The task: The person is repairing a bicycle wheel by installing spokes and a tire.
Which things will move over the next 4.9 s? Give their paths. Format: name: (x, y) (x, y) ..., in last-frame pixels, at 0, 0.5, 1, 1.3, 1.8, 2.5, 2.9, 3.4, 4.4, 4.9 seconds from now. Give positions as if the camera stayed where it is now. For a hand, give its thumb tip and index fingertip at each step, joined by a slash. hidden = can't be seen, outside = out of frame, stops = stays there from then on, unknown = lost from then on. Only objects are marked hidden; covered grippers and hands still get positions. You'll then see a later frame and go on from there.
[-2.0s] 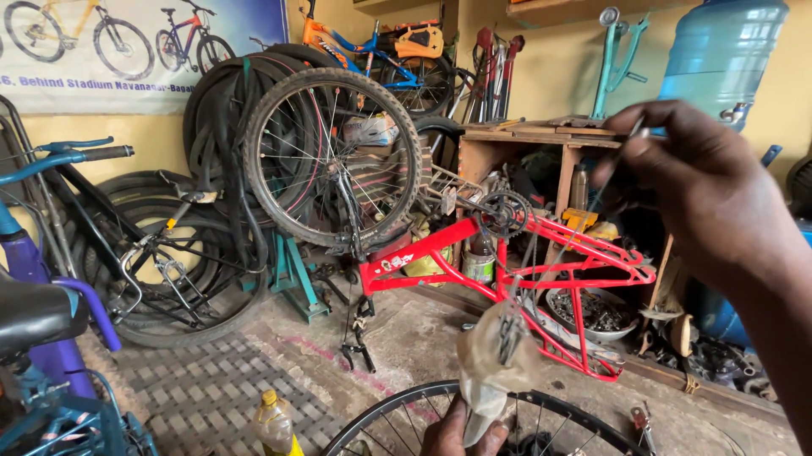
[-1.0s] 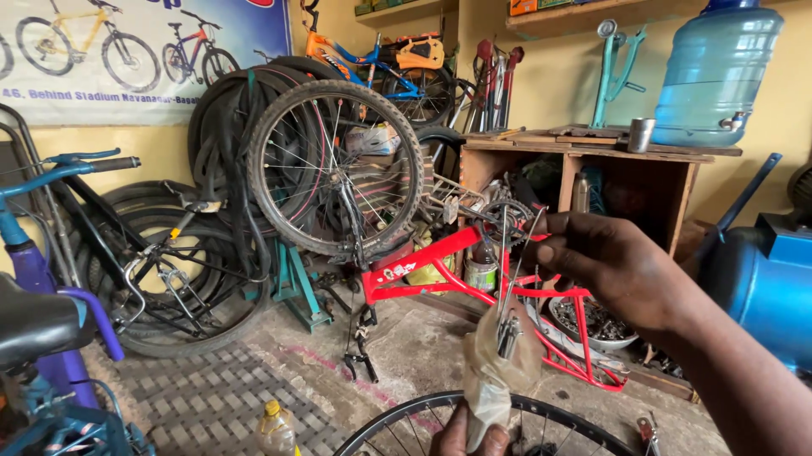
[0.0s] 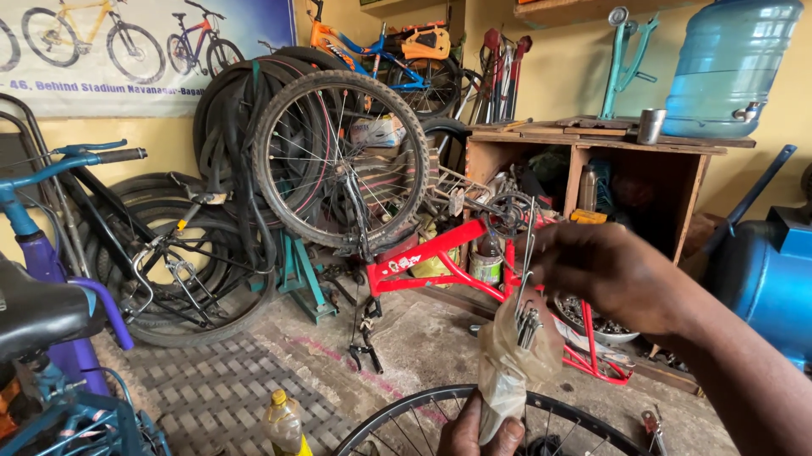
plastic bag of spokes: (514, 361) (513, 360) (434, 337) (425, 332) (428, 342) (399, 365) (399, 367) (397, 370) (473, 366) (477, 371)
silver metal spoke: (527, 260) (543, 256) (512, 326) (501, 351) (474, 365) (548, 385) (507, 398) (509, 407) (566, 245) (539, 207)
left hand: (515, 425)/(498, 377) (513, 425)/(494, 382) (476, 396)/(463, 372) (471, 368)/(467, 352) (480, 383)/(481, 386) (438, 383)/(442, 389) (444, 391)/(448, 395) (441, 392)/(446, 397) (487, 417)/(490, 416) (487, 423)/(489, 414)
right hand: (544, 278)/(530, 259) (562, 197)/(558, 203) unknown

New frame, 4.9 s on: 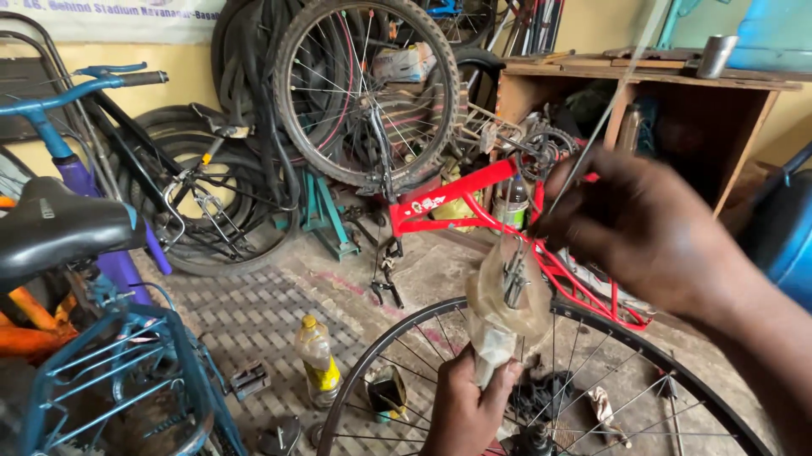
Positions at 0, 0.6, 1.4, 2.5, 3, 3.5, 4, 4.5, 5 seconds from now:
plastic bag of spokes: (502, 317) (509, 321) (506, 322) (499, 349) (504, 349) (509, 344) (513, 339) (485, 327) (463, 315)
silver metal spoke: (590, 146) (554, 202) (522, 249) hidden hidden hidden hidden hidden hidden
silver metal spoke: hidden hidden hidden hidden hidden hidden (540, 230) (670, 145) (611, 224)
left hand: (511, 365)/(512, 357) (516, 369)/(513, 352) (516, 369)/(510, 348) (496, 368)/(514, 368) (499, 371)/(513, 376) (511, 371)/(522, 375) (510, 373)/(520, 365) (483, 365)/(490, 360) (482, 360)/(506, 364)
right hand: (558, 231)/(550, 198) (544, 231)/(541, 218) (574, 259)/(536, 222) (512, 298)/(508, 276) (532, 302)/(516, 270) (525, 291)/(513, 278) (560, 240)/(551, 224) (715, 106)/(696, 122) (638, 194)/(632, 197)

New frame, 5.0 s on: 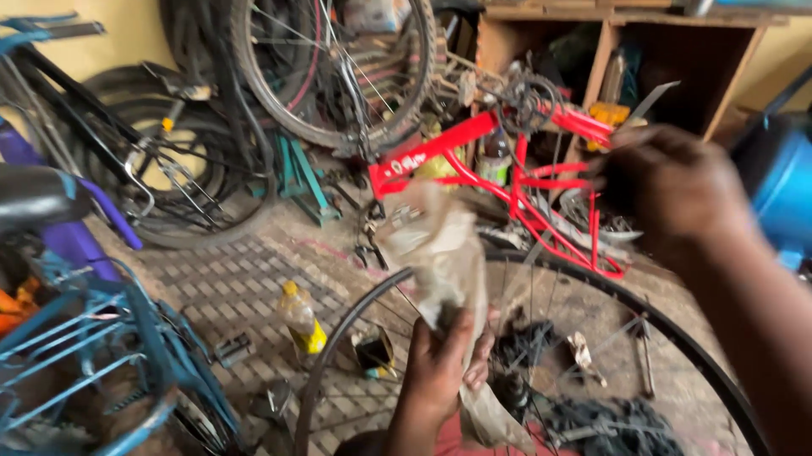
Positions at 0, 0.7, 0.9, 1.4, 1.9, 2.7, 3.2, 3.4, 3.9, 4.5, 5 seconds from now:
plastic bag of spokes: (447, 272) (396, 286) (394, 283) (399, 279) (397, 280) (396, 281) (400, 285) (401, 283) (417, 269) (473, 306) (434, 197)
black spoked bicycle wheel without tire: (510, 395) (510, 395) (510, 395) (510, 395) (510, 395) (510, 395) (510, 395) (510, 395) (510, 395) (495, 406) (499, 308)
silver metal spoke: (596, 171) (547, 309) (552, 318) (543, 318) (541, 322) (537, 321) (539, 324) (541, 323) (564, 340) (551, 302) (648, 227)
left hand: (466, 315)/(490, 318) (426, 300)/(439, 315) (426, 302)/(437, 317) (432, 300)/(442, 313) (432, 303)/(443, 317) (432, 302)/(443, 316) (435, 308)/(444, 319) (436, 308)/(445, 321) (431, 303)/(433, 320) (463, 338)/(450, 350) (449, 235)/(458, 245)
right hand: (625, 138)/(618, 142) (552, 285)/(550, 288) (547, 307)/(547, 310) (545, 317)/(546, 321) (543, 321)/(544, 326) (541, 320)/(542, 325) (542, 322)/(543, 329) (545, 321)/(544, 326) (570, 324)/(554, 323) (546, 321)/(534, 325) (638, 249)/(628, 252)

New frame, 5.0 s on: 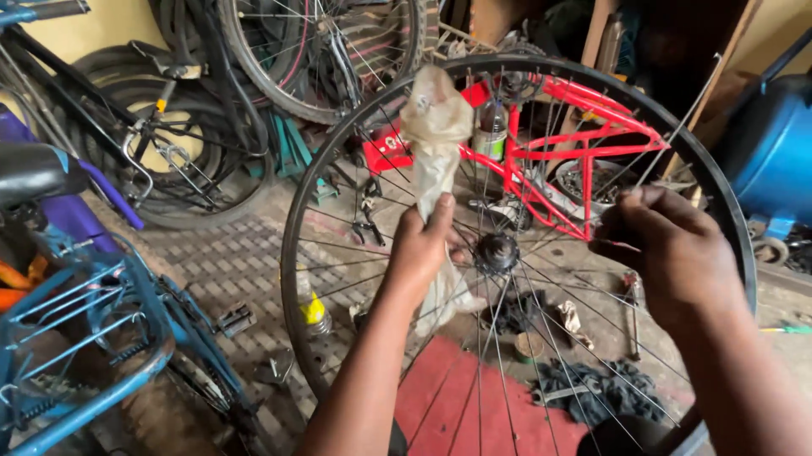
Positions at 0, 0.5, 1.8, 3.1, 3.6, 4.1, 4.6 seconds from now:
plastic bag of spokes: (434, 165) (418, 147) (367, 138) (339, 141) (366, 136) (418, 130) (356, 194)
black spoked bicycle wheel without tire: (496, 253) (494, 229) (458, 183) (439, 183) (463, 185) (505, 222) (507, 222)
silver metal spoke: (641, 184) (546, 301) (494, 281) (481, 253) (559, 222) (581, 189) (578, 187)
left hand: (449, 200)/(459, 211) (438, 175)/(452, 187) (395, 153)/(408, 151) (371, 160)/(383, 161) (392, 159)/(407, 173) (436, 164)/(445, 188) (390, 217)/(413, 230)
right hand: (631, 206)/(622, 209) (555, 287)/(551, 284) (501, 280)/(502, 271) (489, 270)/(492, 264) (576, 199)/(564, 200) (569, 207)/(559, 218) (566, 207)/(564, 215)

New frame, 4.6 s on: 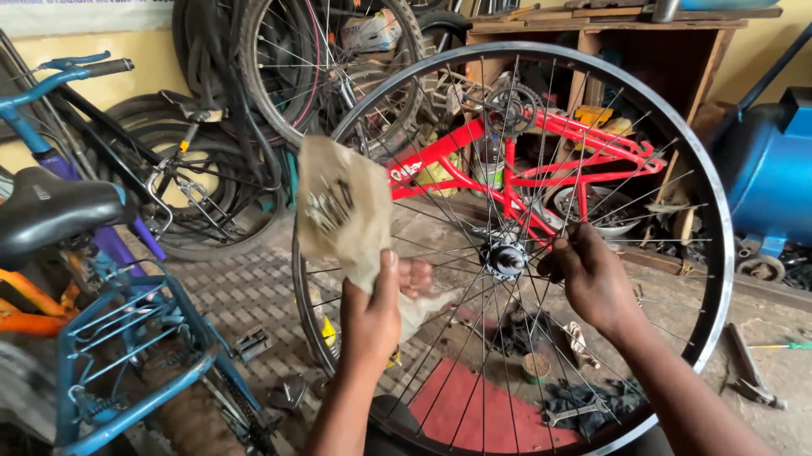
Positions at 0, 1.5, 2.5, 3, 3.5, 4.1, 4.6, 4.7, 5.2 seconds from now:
plastic bag of spokes: (355, 234) (401, 242) (438, 177) (463, 177) (451, 187) (447, 196) (445, 189) (447, 188) (414, 186)
black spoked bicycle wheel without tire: (504, 257) (473, 256) (505, 248) (516, 257) (509, 265) (506, 268) (507, 262) (511, 260) (493, 256)
silver metal spoke: (571, 222) hidden (678, 214) (673, 220) (671, 224) (665, 237) (594, 287) (592, 285) hidden
left hand: (388, 257)/(411, 268) (431, 264)/(436, 285) (452, 244)/(445, 239) (464, 247)/(452, 244) (458, 254)/(449, 252) (456, 257)/(449, 253) (458, 251)/(455, 247) (462, 250)/(461, 248) (441, 237)/(440, 241)
right hand: (561, 241)/(560, 249) (696, 157)/(683, 163) (701, 196)/(686, 202) (680, 218)/(661, 209) (677, 229)/(667, 226) (676, 232)/(655, 229) (605, 275)/(578, 286) (600, 283)/(571, 290) (697, 265)/(662, 268)

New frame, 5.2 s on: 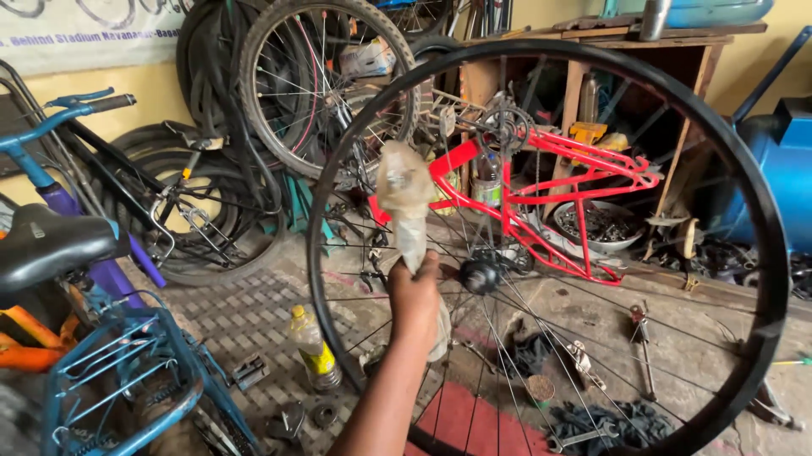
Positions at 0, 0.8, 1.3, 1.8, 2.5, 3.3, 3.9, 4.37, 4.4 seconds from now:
plastic bag of spokes: (406, 209) (357, 242) (368, 253) (233, 267) (413, 233) (401, 241) (415, 188) (475, 165) (476, 167)
black spoked bicycle wheel without tire: (482, 272) (440, 274) (442, 280) (497, 253) (511, 249) (480, 251) (458, 239) (466, 246) (465, 248)
silver metal spoke: hidden hidden (500, 320) (544, 311) (563, 261) (536, 257) (642, 169) (654, 148) (651, 147)
left hand: (433, 255)/(433, 259) (402, 259)/(408, 266) (411, 281)/(421, 273) (264, 264)/(280, 268) (395, 275)/(389, 272) (423, 274)/(424, 264) (430, 221)/(424, 225) (460, 207)/(447, 201) (461, 209)/(447, 202)
right hand: (666, 275)/(637, 278) (518, 305)/(510, 316) (503, 288)/(489, 300) (552, 274)/(537, 280) (555, 270)/(538, 277) (532, 275)/(511, 274) (612, 204)/(610, 202) (612, 178)/(630, 155) (610, 178)/(627, 157)

